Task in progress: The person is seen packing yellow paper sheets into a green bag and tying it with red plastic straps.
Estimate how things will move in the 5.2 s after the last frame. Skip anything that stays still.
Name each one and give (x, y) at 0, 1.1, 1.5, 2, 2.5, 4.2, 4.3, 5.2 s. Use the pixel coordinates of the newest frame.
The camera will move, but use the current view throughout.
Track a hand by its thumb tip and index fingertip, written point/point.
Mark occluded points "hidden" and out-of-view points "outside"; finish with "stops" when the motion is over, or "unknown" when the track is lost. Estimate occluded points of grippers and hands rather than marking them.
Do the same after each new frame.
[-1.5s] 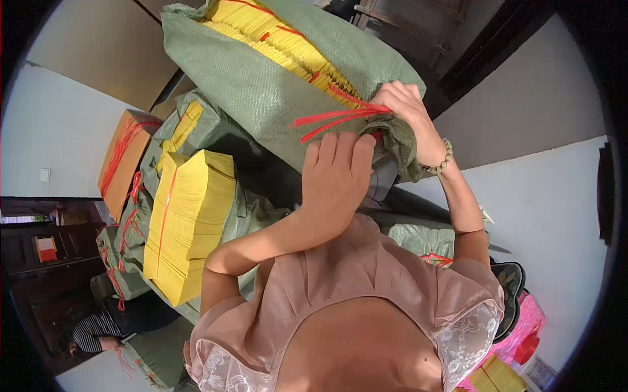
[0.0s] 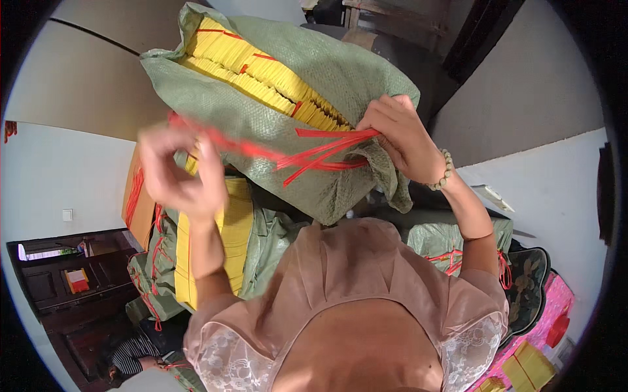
red plastic tying straps: (294, 157) (312, 142) (325, 129) (348, 111) (343, 117) (359, 81) (359, 82) (352, 119)
left hand: (219, 134)/(208, 124) (324, 163)/(317, 138) (336, 117)/(346, 117) (379, 158)/(382, 132) (377, 155)/(386, 144) (389, 107)/(381, 116) (386, 108)/(380, 115) (375, 137)/(388, 118)
right hand: (376, 138)/(364, 131) (371, 135)/(363, 129) (370, 134)/(364, 128) (399, 118)/(390, 102) (412, 88)/(399, 82) (383, 132)/(394, 118) (387, 130)/(398, 119) (375, 132)/(379, 120)

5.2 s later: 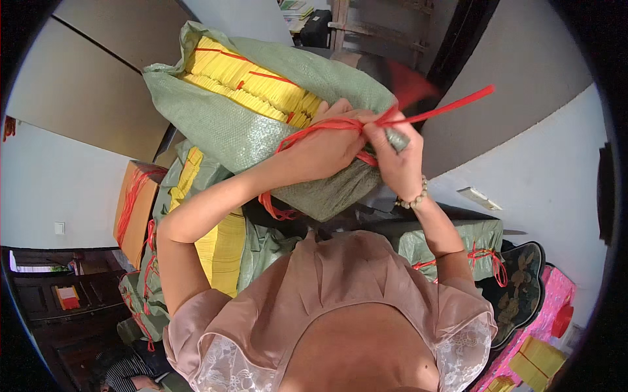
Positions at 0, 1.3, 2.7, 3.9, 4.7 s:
red plastic tying straps: (341, 124) (331, 147) (324, 94) (323, 104) (332, 136)
left hand: (362, 141)/(373, 123) (365, 139)/(369, 127) (356, 101)/(360, 115) (346, 133)/(361, 108) (352, 122)/(354, 118)
right hand: (362, 136)/(365, 125) (353, 140)/(344, 122) (381, 111)/(387, 104) (369, 127)/(366, 111) (368, 121)/(369, 109)

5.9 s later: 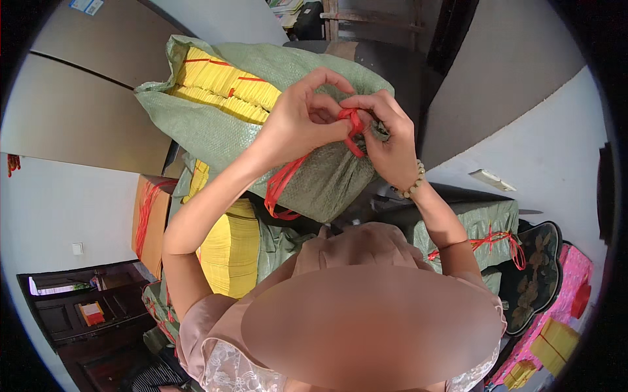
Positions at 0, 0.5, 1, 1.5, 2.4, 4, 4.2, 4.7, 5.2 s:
green woven sack filled with yellow paper: (265, 116) (264, 118) (269, 118) (263, 123) (257, 118) (268, 114) (270, 114) (273, 115) (278, 112)
red plastic tying straps: (345, 125) (326, 122) (337, 137) (350, 133) (361, 155) (367, 127) (366, 124) (370, 125) (370, 129)
left hand: (348, 125)/(351, 99) (340, 110)/(349, 113) (354, 138)/(350, 127) (376, 159)/(370, 129) (370, 161)/(364, 147) (360, 173)/(378, 148) (359, 176)/(377, 149) (345, 182)/(373, 151) (342, 182)/(369, 150)
right hand: (363, 119)/(350, 102) (362, 114)/(353, 100) (361, 116)/(354, 104) (399, 78)/(379, 83) (401, 105)/(392, 117) (410, 96)/(407, 101) (413, 81)/(407, 91) (425, 83)/(429, 93) (431, 105)/(427, 110)

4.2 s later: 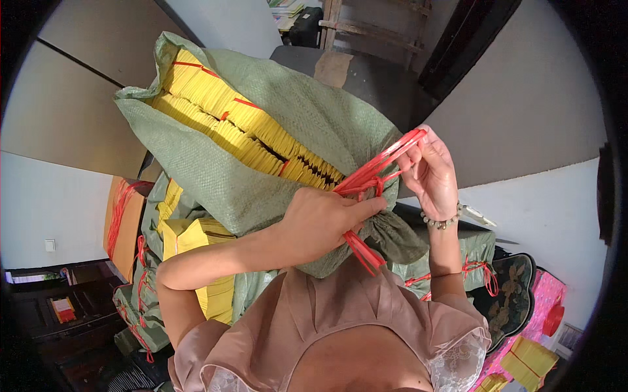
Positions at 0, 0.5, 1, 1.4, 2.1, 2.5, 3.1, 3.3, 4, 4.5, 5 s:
green woven sack filled with yellow paper: (267, 149) (270, 150) (277, 149) (273, 147) (271, 148) (268, 155) (265, 157) (262, 155) (267, 133) (251, 151) (255, 145)
red plastic tying straps: (371, 172) (374, 174) (374, 178) (352, 127) (321, 124) (320, 118) (310, 126) (310, 124) (321, 125) (289, 126) (298, 120)
left hand: (356, 225)/(379, 201) (341, 230)/(374, 202) (339, 231)/(371, 202) (340, 227)/(372, 196) (346, 224)/(369, 198) (344, 222)/(373, 195) (338, 221)/(334, 202) (329, 227)/(326, 218) (344, 229)/(351, 224) (355, 194)/(344, 225) (339, 188)/(341, 225)
right hand: (426, 132)/(418, 142) (436, 134)/(438, 145) (438, 159)/(432, 161) (415, 43)/(388, 26) (435, 112)/(394, 123) (417, 98)/(410, 110) (421, 95)/(416, 102) (422, 94)/(417, 102) (421, 92)/(420, 97) (424, 68)/(408, 68) (432, 77)/(419, 78)

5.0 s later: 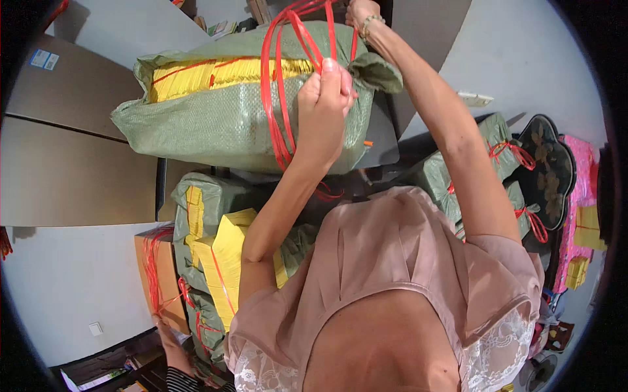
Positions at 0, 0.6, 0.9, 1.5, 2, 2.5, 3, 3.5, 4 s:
green woven sack filled with yellow paper: (249, 100) (279, 79) (297, 48) (279, 62) (270, 74) (278, 70) (287, 67) (288, 55) (279, 47)
red plastic tying straps: (277, 64) (273, 6) outside (306, 42) (302, 62) (313, 56) (333, 64) (360, 54) (355, 64)
left hand: (327, 56)/(347, 89) (289, 42)/(302, 52) (362, 36)/(350, 47) (326, 32)/(338, 48) (328, 62)/(330, 56) (333, 50)/(329, 45) (327, 73)/(331, 61) (263, 66)/(287, 68) (284, 46)/(289, 79)
right hand: outside/(357, 6) outside outside (350, 26)/(351, 33) (344, 44)/(336, 44) (343, 39)/(340, 49) (372, 56)/(369, 50) (403, 33)/(397, 42) (367, 16)/(388, 37)

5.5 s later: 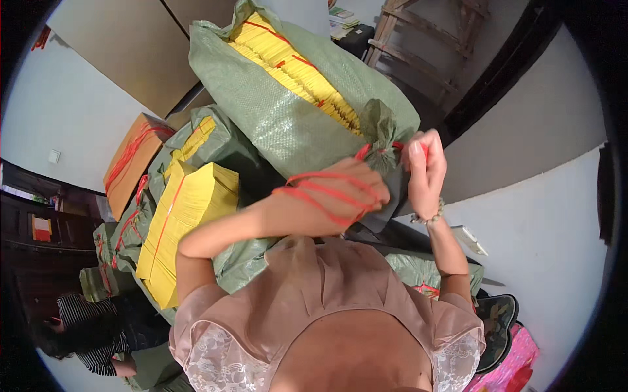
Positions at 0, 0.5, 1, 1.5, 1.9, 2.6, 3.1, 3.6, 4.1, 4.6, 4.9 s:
red plastic tying straps: (339, 188) (309, 173) (349, 191) (367, 186) (352, 191) (402, 191) (403, 165) (391, 154) (391, 156) (391, 158) (393, 152)
left hand: (367, 209)/(373, 205) (342, 180)/(362, 160) (383, 132)/(393, 117) (419, 117)/(406, 133) (421, 126)/(403, 126) (385, 162)/(385, 155) (396, 149)/(390, 150) (392, 150)/(387, 149) (382, 145)/(393, 146) (379, 152)/(388, 143) (383, 147)/(388, 141)
right hand: (404, 145)/(411, 157) (347, 154)/(363, 140) (349, 168)/(357, 162) (355, 184)/(360, 181) (352, 192)/(349, 184) (402, 177)/(403, 160) (388, 186)/(387, 170) (395, 191)/(403, 160) (405, 162)/(405, 158) (400, 162)/(406, 144) (407, 159)/(407, 151)

